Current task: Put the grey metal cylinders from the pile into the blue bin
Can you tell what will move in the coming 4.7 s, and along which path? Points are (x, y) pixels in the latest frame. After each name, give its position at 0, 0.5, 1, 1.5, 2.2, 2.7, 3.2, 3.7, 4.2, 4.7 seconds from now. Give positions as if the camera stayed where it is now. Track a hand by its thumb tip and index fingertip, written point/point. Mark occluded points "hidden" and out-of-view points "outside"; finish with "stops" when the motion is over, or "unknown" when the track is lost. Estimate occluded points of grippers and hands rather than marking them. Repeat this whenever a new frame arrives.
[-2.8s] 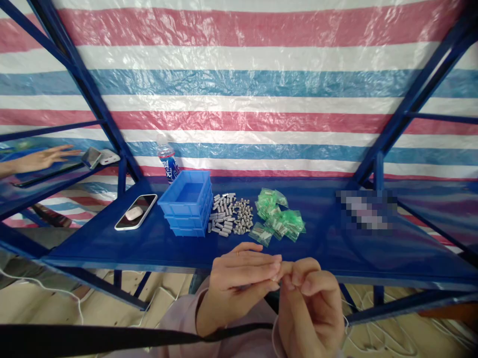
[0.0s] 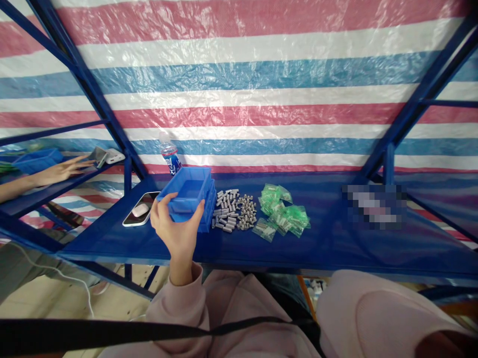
blue plastic bin: (186, 189) (267, 240) (271, 253) (267, 256) (267, 256) (267, 257) (271, 251) stops
small green plastic packet: (264, 230) (264, 230) (264, 230) (264, 230) (264, 230) (263, 225) (273, 207) (253, 240) (251, 239) (238, 249)
left hand: (199, 202)/(176, 196) (243, 266)/(239, 228) (242, 278)/(245, 241) (238, 282)/(242, 246) (238, 282)/(243, 245) (238, 282)/(243, 245) (245, 277)/(249, 239) (261, 267)/(256, 221) (255, 234)/(257, 225) (254, 249)/(264, 225)

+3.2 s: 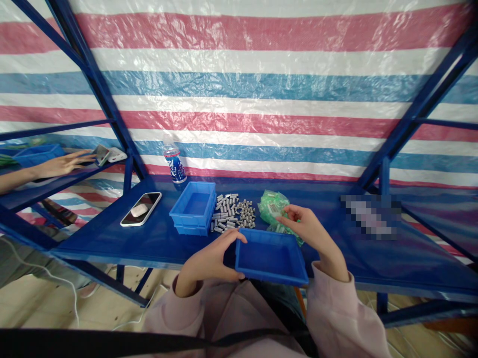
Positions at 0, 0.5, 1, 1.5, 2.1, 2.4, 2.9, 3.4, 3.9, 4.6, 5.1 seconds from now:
small green plastic packet: (278, 212) (263, 239) (260, 239) (247, 248) (239, 237) (240, 235) (245, 233) (251, 234) (251, 251) hidden hidden
small green plastic packet: (298, 224) (298, 224) (298, 224) (298, 224) (298, 224) (298, 224) (298, 224) (302, 225) (307, 221) (270, 253) (251, 247)
left hand: (243, 282)/(248, 244) (260, 272)/(256, 226) (255, 239)/(257, 230) (253, 254)/(264, 230) (238, 244)/(247, 220) (240, 239)/(245, 226) (242, 227)/(243, 228) (249, 235)/(255, 232) (246, 243)/(247, 230) (256, 249)/(255, 250) (241, 235)/(241, 240)
right hand: (276, 218)/(282, 220) (266, 244)/(272, 241) (262, 241)/(268, 237) (255, 247)/(250, 234) (289, 231)/(283, 222) (310, 233)/(311, 226) (299, 235)/(307, 227) (301, 229)/(315, 223) (309, 226)/(323, 219) (272, 254)/(271, 249) (255, 256)/(252, 231)

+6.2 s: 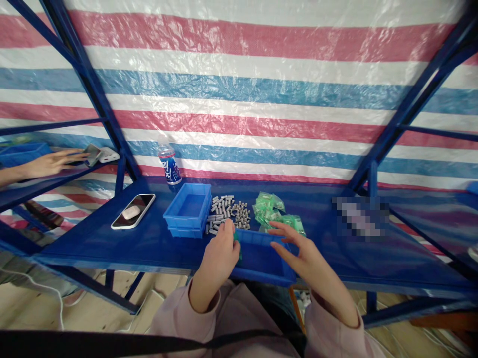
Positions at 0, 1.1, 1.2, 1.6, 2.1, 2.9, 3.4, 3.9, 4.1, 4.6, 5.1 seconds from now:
small green plastic packet: (292, 223) (289, 225) (290, 224) (265, 240) (257, 243) (247, 244) (246, 243) hidden hidden hidden hidden
left hand: (232, 241)/(236, 234) (234, 248)/(238, 241) (234, 247)/(239, 240) (237, 247)/(241, 239) (248, 253)/(250, 240) (253, 247)/(250, 239) (245, 244)/(248, 230) (246, 247)/(248, 243) (244, 248)/(247, 245) stops
right hand: (274, 243)/(269, 224) (285, 232)/(290, 230) (288, 227)/(296, 226) (265, 236)/(265, 227) (259, 248)/(259, 242) (254, 238)/(255, 237) (257, 248)/(248, 245) (259, 249)/(253, 245) (287, 229)/(292, 232) (298, 230)/(306, 227) (300, 225)/(310, 221)

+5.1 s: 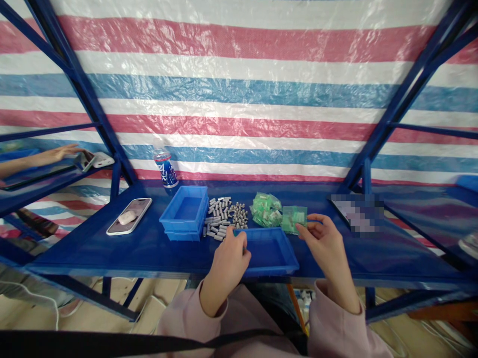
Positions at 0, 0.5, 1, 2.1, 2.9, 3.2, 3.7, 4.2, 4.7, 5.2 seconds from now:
small green plastic packet: (294, 219) (254, 242) hidden (247, 246) stops
small green plastic packet: hidden (291, 224) (291, 224) (291, 224) (291, 224) (291, 224) (291, 224) (292, 226) (295, 227) (263, 236)
left hand: (242, 251)/(244, 248) (246, 247)/(245, 246) (250, 239)/(245, 244) (246, 246)/(247, 238) (245, 242)/(250, 229) (247, 242)/(250, 237) (252, 248)/(247, 243) (246, 247)/(247, 237) stops
right hand: (296, 224)/(306, 220) (259, 248)/(253, 239) (255, 250)/(250, 242) (257, 254)/(252, 248) (255, 253)/(247, 243) (255, 251)/(246, 237) (301, 223)/(302, 214) (291, 231)/(300, 224) (293, 231)/(302, 228) (266, 241)/(270, 236)

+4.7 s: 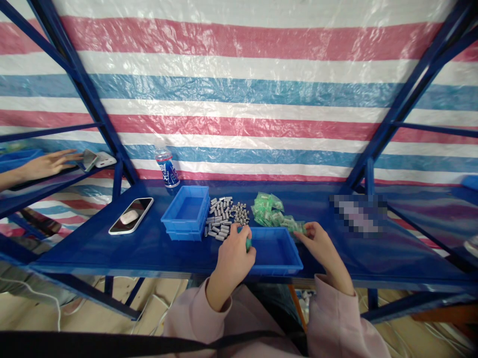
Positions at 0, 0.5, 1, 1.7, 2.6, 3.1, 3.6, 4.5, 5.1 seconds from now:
small green plastic packet: (297, 228) (265, 237) (267, 242) (250, 240) (250, 242) (250, 244) (250, 243) hidden hidden
small green plastic packet: hidden (288, 223) (288, 223) (288, 223) (288, 223) (288, 223) (290, 228) (254, 239) (252, 242)
left hand: (248, 249)/(250, 240) (249, 248)/(250, 239) (250, 249)/(250, 238) (253, 240)/(252, 236) (255, 244)/(255, 234) (253, 249)/(252, 244) (253, 249)/(252, 244) (255, 243)/(255, 234) (258, 241)/(258, 227)
right hand: (295, 231)/(304, 229) (268, 241)/(272, 236) (270, 241)/(265, 237) (262, 251)/(248, 235) (260, 255)/(252, 249) (291, 227)/(287, 219) (291, 230)/(290, 225) (261, 241)/(257, 243) (265, 242)/(260, 238)

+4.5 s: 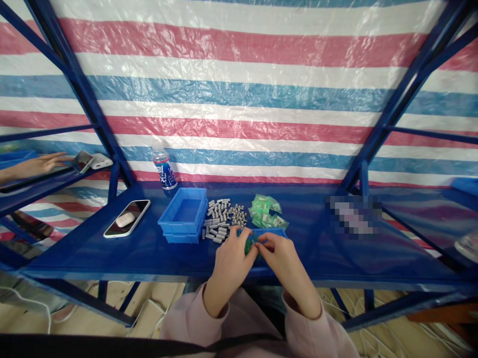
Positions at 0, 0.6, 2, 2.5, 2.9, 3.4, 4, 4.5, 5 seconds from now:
small green plastic packet: (278, 222) (278, 222) (278, 222) (277, 222) (292, 234) (302, 227) (260, 245) (256, 247) (255, 247)
left hand: (252, 245)/(252, 236) (256, 243)/(256, 229) (260, 249)/(250, 244) (252, 252)/(250, 243) (251, 252)/(250, 241) (251, 253)/(250, 241) (255, 251)/(250, 240) (260, 255)/(251, 238) (261, 255)/(255, 235)
right hand: (259, 243)/(255, 245) (263, 244)/(257, 241) (284, 237)/(281, 220) (286, 234)/(277, 219) (288, 234)/(288, 224) (302, 228)/(302, 220) (263, 245)/(258, 241) (264, 241)/(253, 242) unknown

